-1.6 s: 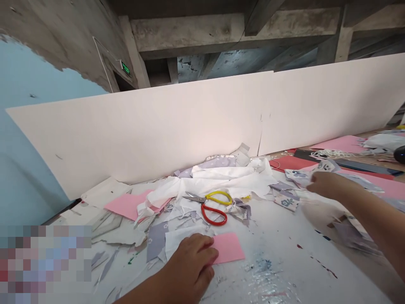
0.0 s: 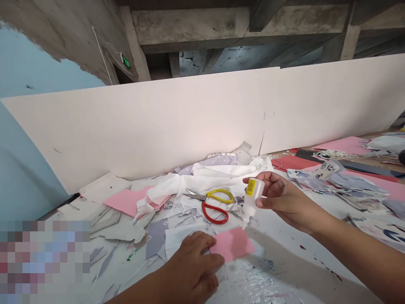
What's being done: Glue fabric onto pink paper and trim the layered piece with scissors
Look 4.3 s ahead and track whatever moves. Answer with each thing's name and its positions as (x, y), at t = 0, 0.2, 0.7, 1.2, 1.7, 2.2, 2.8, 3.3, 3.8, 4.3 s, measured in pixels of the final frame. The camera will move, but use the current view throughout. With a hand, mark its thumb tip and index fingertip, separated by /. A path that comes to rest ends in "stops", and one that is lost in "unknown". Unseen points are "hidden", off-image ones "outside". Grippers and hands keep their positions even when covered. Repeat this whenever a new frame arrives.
glue bottle with yellow label: (252, 199) (253, 197) (254, 194) (267, 180) (263, 196) stops
glue bottle with yellow label: (245, 198) (245, 198) (245, 198) (245, 198) (245, 198) (245, 198) (243, 191) (242, 187) (256, 178) (246, 187)
left hand: (218, 280)/(219, 274) (219, 282)/(222, 271) (223, 289)/(229, 266) stops
right hand: (258, 200)/(261, 183) (260, 196)/(260, 179) (260, 188)/(252, 179) (268, 171)/(270, 174) (260, 201)/(268, 201) (274, 177)/(295, 156) (250, 199)/(246, 191) (245, 191)/(238, 184) (258, 181)/(254, 177) (250, 194)/(246, 180)

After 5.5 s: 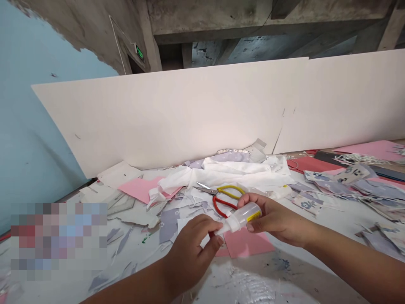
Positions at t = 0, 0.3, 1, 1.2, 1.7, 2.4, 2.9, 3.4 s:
glue bottle with yellow label: (241, 218) (242, 218) (247, 211) (243, 218) (245, 222) (237, 228) (245, 215) (239, 238)
left hand: (219, 237)/(222, 229) (216, 234)/(214, 239) (215, 235)/(215, 227) (214, 231)/(213, 234) (203, 217)/(199, 228) (211, 217)/(207, 229) (202, 215)/(199, 222) (205, 241)/(211, 245)
right hand: (250, 228)/(243, 207) (248, 225)/(243, 208) (254, 217)/(248, 200) (249, 224)/(244, 207) (246, 225)/(251, 216) (239, 235)/(243, 223) (247, 222)/(250, 213) (250, 244)/(242, 233)

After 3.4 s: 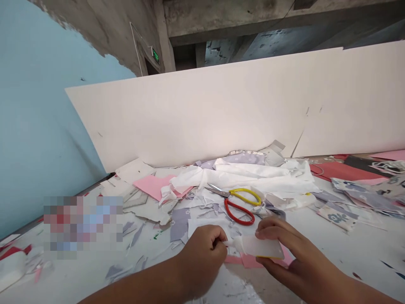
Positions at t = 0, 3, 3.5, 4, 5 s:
glue bottle with yellow label: (256, 247) hidden (275, 229) (281, 226) (293, 222)
white fabric scrap: (204, 224) (204, 224) (204, 224) (212, 212) hidden
lavender patterned fabric scrap: (180, 224) (180, 224) (180, 224) (180, 208) (179, 205)
left hand: (218, 245)/(224, 251) (241, 230)/(234, 232) (224, 208)/(223, 219) (215, 219)/(221, 208) (227, 199)/(230, 201)

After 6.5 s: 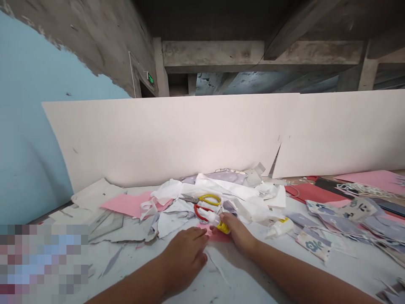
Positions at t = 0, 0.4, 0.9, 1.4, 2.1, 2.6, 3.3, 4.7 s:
glue bottle with yellow label: (216, 222) (216, 233) (211, 235) (211, 236) (213, 229) (216, 231) (219, 223) (236, 191)
left hand: (202, 254)/(210, 238) (194, 234)/(195, 232) (192, 232)/(188, 227) (191, 223)/(181, 224) (194, 224)/(189, 225) (198, 236)/(187, 239) (189, 222)/(179, 234) (191, 238)/(190, 251)
right hand: (220, 214)/(218, 224) (216, 236)/(219, 226) (215, 247)/(215, 230) (217, 246)/(215, 236) (221, 236)/(221, 230) (233, 233)/(227, 236) (228, 230)/(229, 223) (237, 198)/(242, 187)

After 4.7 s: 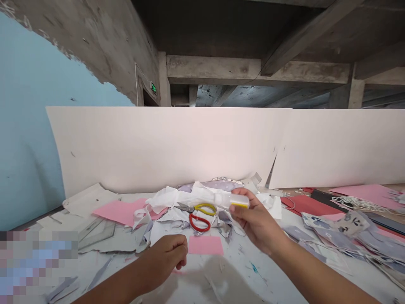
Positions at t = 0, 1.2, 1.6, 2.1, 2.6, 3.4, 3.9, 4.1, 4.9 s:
small pink paper rectangle: (206, 246) (215, 217) (213, 193) (215, 185) (209, 183) (216, 193) (223, 199) (224, 202) (221, 200)
glue bottle with yellow label: (230, 201) (250, 187) (219, 171) (223, 161) (230, 150) (221, 161) (219, 164) (217, 169) (213, 172)
left hand: (184, 248)/(182, 262) (204, 223)/(200, 209) (206, 189)/(207, 190) (204, 178)/(211, 173) (194, 176)/(200, 171) (208, 196)/(208, 176) (212, 206)/(213, 187) (215, 209)/(214, 193) (215, 204)/(215, 194)
right hand: (231, 207)/(236, 197) (256, 175)/(246, 180) (220, 159)/(219, 165) (228, 149)/(224, 154) (244, 152)/(248, 133) (226, 154)/(224, 153) (222, 157)/(220, 159) (218, 161)/(216, 161) (213, 167)/(212, 169)

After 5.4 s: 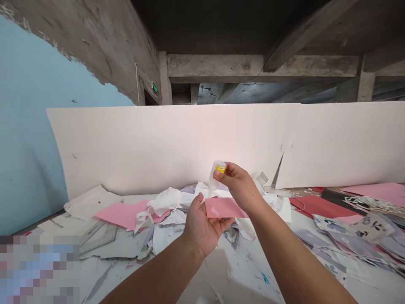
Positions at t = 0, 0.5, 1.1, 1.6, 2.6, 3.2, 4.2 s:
small pink paper rectangle: (226, 208) (225, 209) (226, 210) (224, 231) (218, 248) stops
glue bottle with yellow label: (216, 177) (215, 178) (215, 179) (217, 190) (219, 206) (203, 197) (203, 226)
left hand: (203, 193)/(219, 195) (203, 194)/(218, 197) (204, 195)/(220, 199) (214, 214)/(218, 218) (203, 248)/(202, 243) (207, 203)/(208, 192) (208, 227)/(209, 223)

